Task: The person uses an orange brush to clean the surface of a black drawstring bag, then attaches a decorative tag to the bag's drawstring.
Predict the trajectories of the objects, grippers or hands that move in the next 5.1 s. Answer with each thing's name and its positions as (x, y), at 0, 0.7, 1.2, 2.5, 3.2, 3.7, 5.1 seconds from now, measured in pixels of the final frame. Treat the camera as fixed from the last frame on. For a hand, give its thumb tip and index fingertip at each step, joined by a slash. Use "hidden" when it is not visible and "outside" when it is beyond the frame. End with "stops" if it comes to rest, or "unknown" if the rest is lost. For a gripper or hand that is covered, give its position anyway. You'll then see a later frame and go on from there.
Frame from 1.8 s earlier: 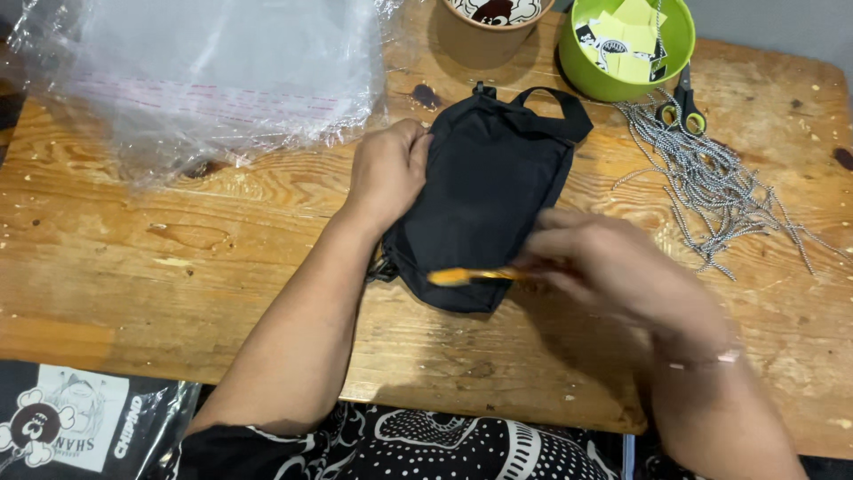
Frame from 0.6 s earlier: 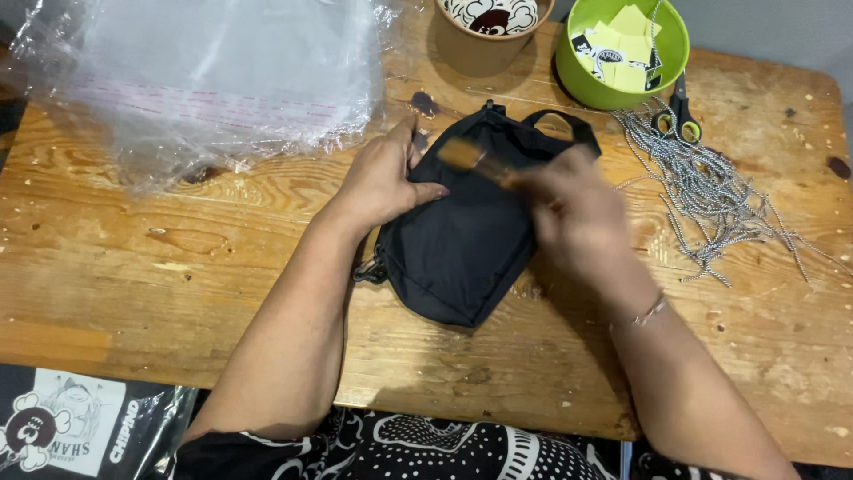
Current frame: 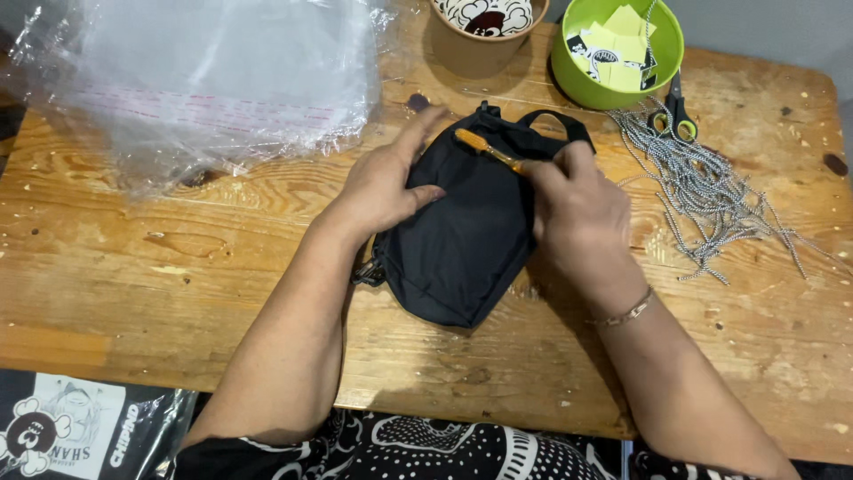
black pouch with Shanks print: (467, 217) (468, 217) (475, 218) (483, 210) (475, 211) stops
orange toothbrush: (524, 168) (528, 170) (566, 215) (495, 270) (586, 204) (592, 178) (515, 298)
left hand: (444, 197)/(442, 105) (433, 189)/(451, 146) (437, 178)/(451, 145) (436, 178)/(451, 153) (432, 185)/(455, 151) (433, 187)/(440, 123) (434, 180)/(455, 156)
right hand: (539, 182)/(522, 171) (544, 189)/(533, 165) (598, 228)/(579, 208) (513, 279)/(494, 265) (600, 213)/(590, 206) (615, 200)/(600, 183) (536, 310)/(514, 294)

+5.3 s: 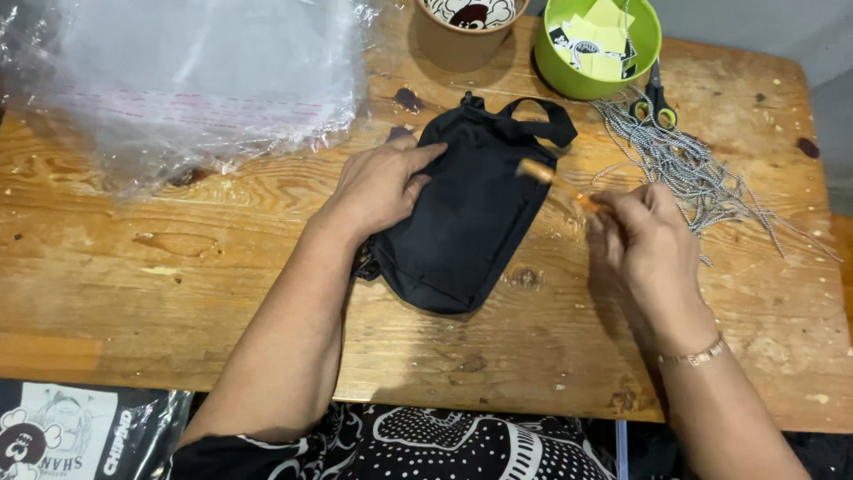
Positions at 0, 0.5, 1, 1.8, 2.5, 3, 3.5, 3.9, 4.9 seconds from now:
black pouch with Shanks print: (465, 211) (460, 210) (455, 209) (447, 213) (466, 205) (460, 225) (451, 229) (462, 220) (467, 222)
orange toothbrush: (584, 201) (567, 185) (487, 213) (492, 187) (550, 246) (615, 185) (619, 193) stops
left hand: (424, 177)/(443, 151) (421, 175)/(442, 149) (415, 156)/(432, 126) (415, 151)/(432, 130) (414, 160)/(423, 117) (443, 170)/(444, 137) (551, 250)/(537, 192) (474, 175)/(466, 127) (479, 191)/(468, 158)
right hand: (601, 222)/(592, 203) (573, 202)/(567, 184) (499, 222)/(484, 217) (503, 197)/(492, 190) (575, 266)/(549, 251) (617, 214)/(618, 193) (580, 172)/(527, 195) (522, 197)/(543, 161) (512, 168)/(522, 140)

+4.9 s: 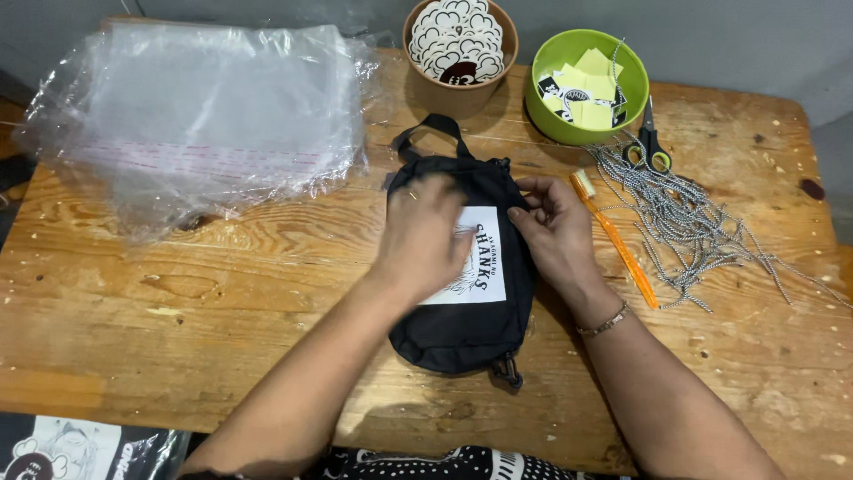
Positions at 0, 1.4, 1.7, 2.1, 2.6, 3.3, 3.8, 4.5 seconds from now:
black pouch with Shanks print: (462, 263) (446, 291) (445, 304) (447, 308) (454, 294) (457, 280) (456, 278) (424, 246)
left hand: (473, 234)/(463, 202) (449, 159)/(433, 76) (420, 138)/(424, 91) (417, 152)/(399, 146) (517, 205)/(507, 201) (492, 257)/(503, 203) (497, 261)/(492, 199) (460, 223)/(446, 170)
right hand: (508, 210)/(518, 183) (499, 233)/(500, 208) (492, 240)/(488, 215) (492, 238)/(489, 207) (498, 227)/(498, 197) (509, 242)/(513, 212) (496, 197)/(488, 178) (512, 317)/(514, 310)

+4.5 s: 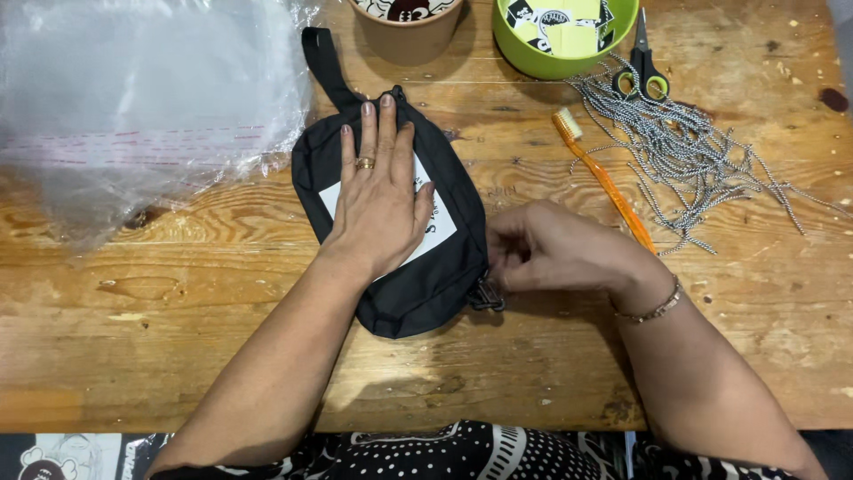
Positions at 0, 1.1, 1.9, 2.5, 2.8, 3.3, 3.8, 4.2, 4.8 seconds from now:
black pouch with Shanks print: (393, 217) (389, 220) (401, 231) (390, 239) (388, 250) (390, 247) (393, 244) (394, 245) (380, 208)
left hand: (432, 186)/(409, 128) (434, 183)/(417, 129) (450, 193)/(436, 140) (416, 148)/(408, 115) (423, 155)/(407, 131) (425, 146)/(404, 124) (422, 142)/(400, 128) (421, 140)/(394, 109) (451, 326)/(464, 228)
right hand: (496, 284)/(498, 276) (454, 286)/(450, 262) (460, 315)/(452, 300) (453, 320)/(467, 314) (432, 333)/(459, 316) (421, 324)/(462, 315) (444, 318)/(471, 318) (462, 320)/(488, 315) (489, 279)/(492, 278)

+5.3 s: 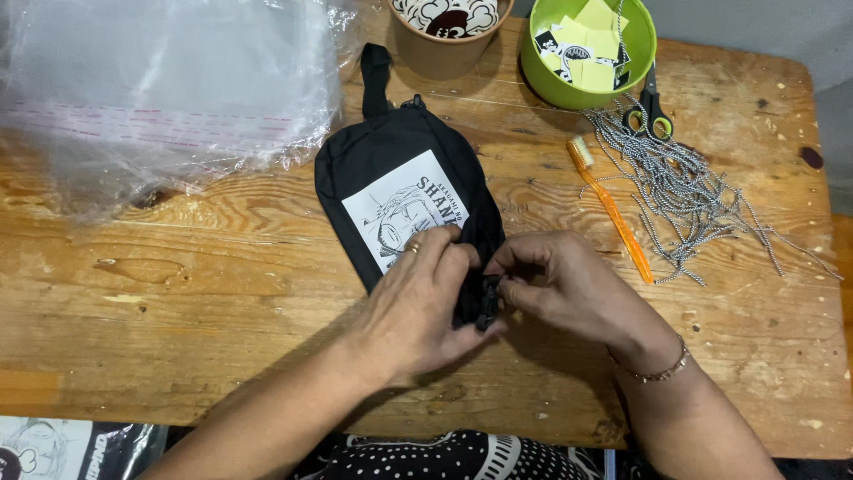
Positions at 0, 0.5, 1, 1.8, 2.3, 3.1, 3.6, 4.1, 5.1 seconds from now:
black pouch with Shanks print: (409, 217) (425, 222) (430, 228) (404, 237) (402, 237) (399, 238) (393, 237) (392, 232) (439, 314)
left hand: (491, 325)/(475, 265) (466, 299)/(477, 263) (527, 325)/(503, 237) (510, 299)/(499, 232) (496, 280)/(492, 240) (494, 281)/(495, 244) (485, 277)/(487, 247) (474, 264)/(488, 238) (493, 282)/(496, 267)
right hand: (502, 292)/(493, 284) (531, 253)/(527, 255) (530, 245)/(518, 241) (501, 264)/(502, 246) (501, 266)/(496, 236) (503, 260)/(502, 234) (494, 265)/(496, 232) (492, 254)/(492, 218) (496, 271)/(488, 271)

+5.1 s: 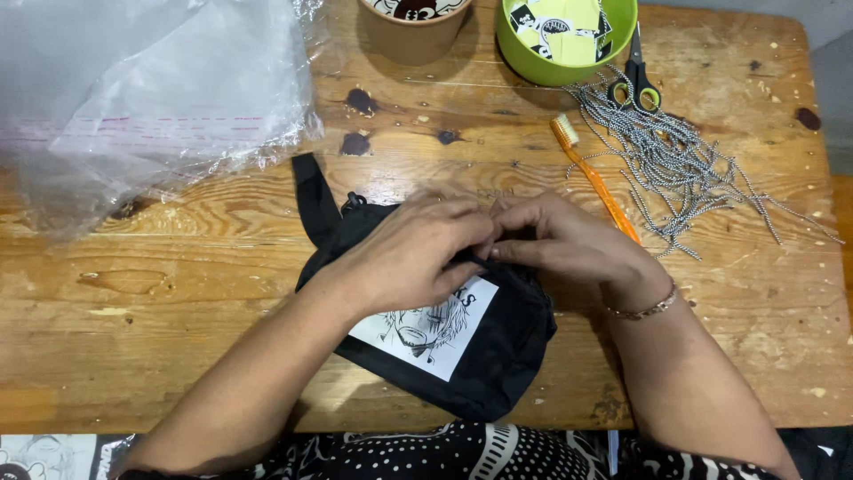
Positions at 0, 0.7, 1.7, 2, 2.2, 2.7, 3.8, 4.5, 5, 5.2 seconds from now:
black pouch with Shanks print: (426, 307) (422, 300) (423, 300) (421, 295) (422, 297) (422, 310) (419, 299) (424, 292) (428, 285) (422, 278)
left hand: (480, 271)/(482, 256) (452, 250)/(456, 230) (457, 221)/(461, 203) (450, 197)/(452, 198) (447, 204)/(443, 207) (444, 214)/(439, 230) (451, 197)/(451, 189) (445, 180)/(448, 179) (438, 170)/(444, 172) (420, 160)/(429, 157)
right hand: (482, 259)/(474, 259) (513, 265)/(488, 223) (480, 222)/(493, 181) (473, 215)/(481, 193) (467, 213)/(474, 195) (461, 230)/(460, 208) (463, 217)/(458, 206) (454, 201)/(451, 192) (476, 185)/(476, 174) (543, 156)/(545, 146)

